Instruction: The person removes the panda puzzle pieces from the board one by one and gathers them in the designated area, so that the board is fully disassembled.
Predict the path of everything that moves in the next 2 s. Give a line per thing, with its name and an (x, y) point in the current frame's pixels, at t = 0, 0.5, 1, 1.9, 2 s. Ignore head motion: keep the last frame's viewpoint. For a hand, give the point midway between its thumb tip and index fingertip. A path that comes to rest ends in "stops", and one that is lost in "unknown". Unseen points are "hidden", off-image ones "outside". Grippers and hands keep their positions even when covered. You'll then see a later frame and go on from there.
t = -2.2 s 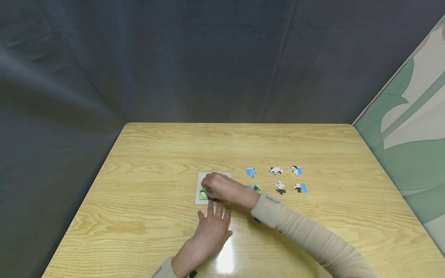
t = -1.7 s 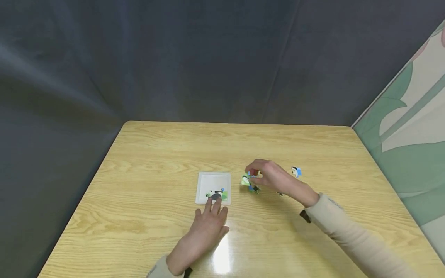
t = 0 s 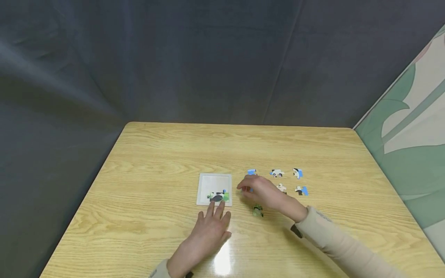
right hand: (244, 191) (218, 200) stops

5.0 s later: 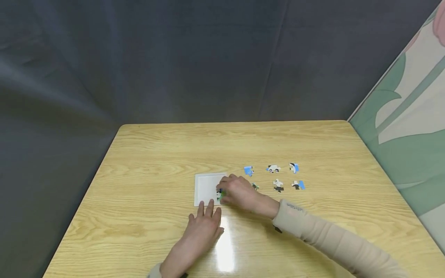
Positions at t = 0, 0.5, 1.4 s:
left hand: (227, 220) (213, 204) (204, 194)

